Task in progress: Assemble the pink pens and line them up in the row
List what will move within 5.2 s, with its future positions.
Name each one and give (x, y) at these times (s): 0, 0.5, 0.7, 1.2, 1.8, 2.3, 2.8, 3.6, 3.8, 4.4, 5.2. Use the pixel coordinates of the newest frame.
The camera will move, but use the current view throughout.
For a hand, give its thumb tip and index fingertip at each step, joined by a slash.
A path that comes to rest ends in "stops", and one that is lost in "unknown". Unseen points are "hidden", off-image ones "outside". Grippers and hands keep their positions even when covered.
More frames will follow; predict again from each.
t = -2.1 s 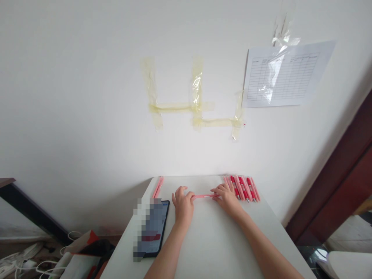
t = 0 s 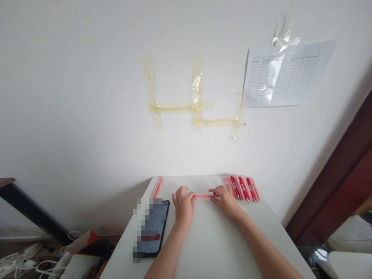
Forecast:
pink pen barrel: (200, 197) (200, 197) (200, 196) (200, 197) (200, 197) (197, 195) (195, 193) (189, 193) (189, 193) (189, 193) hidden
white pen refill: hidden hidden hidden hidden hidden hidden (206, 190) (191, 185) stops
left hand: (193, 197)/(196, 197) (194, 198)/(196, 198) (193, 198)/(196, 198) (194, 198)/(196, 198) (194, 197)/(196, 198) (192, 196)/(195, 196) (189, 195)/(192, 194) (187, 197)/(187, 198) (187, 197)/(187, 198) (189, 197)/(188, 195) (201, 203)/(203, 204)
right hand: (212, 198)/(208, 193) (213, 197)/(209, 194) (212, 196)/(208, 194) (214, 198)/(207, 193) (212, 198)/(208, 195) (215, 195)/(211, 194) (217, 191)/(213, 190) (216, 192)/(213, 192) (216, 193)/(212, 191) (214, 193)/(210, 191) (210, 198)/(205, 198)

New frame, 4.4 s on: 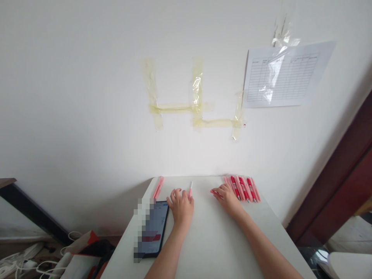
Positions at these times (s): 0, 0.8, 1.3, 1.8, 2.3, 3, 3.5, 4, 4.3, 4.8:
pink pen cap: (214, 191) (209, 198) (209, 199) (211, 196) (212, 196) (211, 195) (210, 200) stops
left hand: (189, 197)/(188, 196) (201, 203)/(203, 204) (202, 203)/(204, 203) (198, 201)/(199, 203) (198, 199)/(199, 203) (199, 200)/(199, 203) (203, 204)/(204, 204) stops
right hand: (215, 194)/(211, 192) (210, 199)/(205, 198) (210, 199)/(205, 199) (212, 196)/(208, 195) (213, 195)/(209, 194) (213, 195)/(209, 194) (210, 198)/(206, 199) (209, 199)/(205, 200) (209, 199)/(205, 200) (213, 197)/(209, 198)

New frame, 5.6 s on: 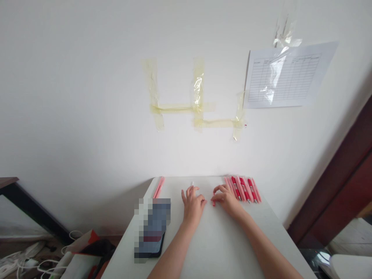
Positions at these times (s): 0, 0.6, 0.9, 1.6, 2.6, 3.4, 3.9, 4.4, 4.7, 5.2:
pink pen barrel: hidden hidden hidden (191, 194) (201, 196) (198, 195) (195, 193) (189, 193) stops
white pen refill: (192, 184) (193, 184) (192, 184) (192, 186) (209, 192) stops
left hand: (204, 201)/(205, 203) (204, 201)/(205, 203) (203, 201)/(205, 201) (191, 197)/(190, 192) (197, 198)/(199, 197) (194, 197)/(197, 196) (191, 195)/(193, 195) (187, 194)/(186, 196) stops
right hand: (216, 198)/(211, 203) (216, 198)/(211, 197) (216, 198)/(210, 198) (216, 199)/(209, 197) (216, 194)/(211, 189) (218, 191)/(215, 191) stops

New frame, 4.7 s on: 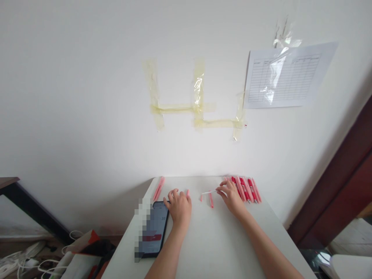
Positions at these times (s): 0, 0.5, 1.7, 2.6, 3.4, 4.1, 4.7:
white pen refill: (210, 192) (210, 192) (198, 190) (196, 195) stops
left hand: (186, 195)/(185, 197) (187, 195)/(185, 196) (193, 198)/(194, 200) (197, 203)/(197, 204) (198, 201)/(197, 204) (187, 196)/(186, 193) (188, 195)/(189, 196)

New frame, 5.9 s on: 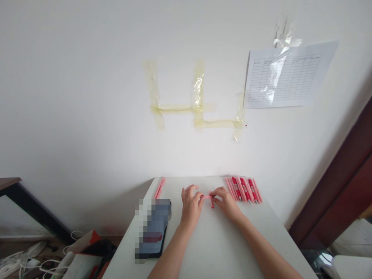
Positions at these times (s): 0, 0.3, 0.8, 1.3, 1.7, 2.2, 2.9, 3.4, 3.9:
pink pen barrel: (205, 198) (205, 197) (196, 194) (190, 194) (190, 195) (190, 195) hidden hidden hidden
left hand: (202, 197)/(203, 197) (201, 197)/(203, 197) (195, 194)/(195, 196) (189, 194)/(188, 198) (189, 197)/(187, 197) (189, 196)/(187, 197) (197, 198)/(198, 197) (204, 201)/(205, 201) (193, 199)/(195, 201)

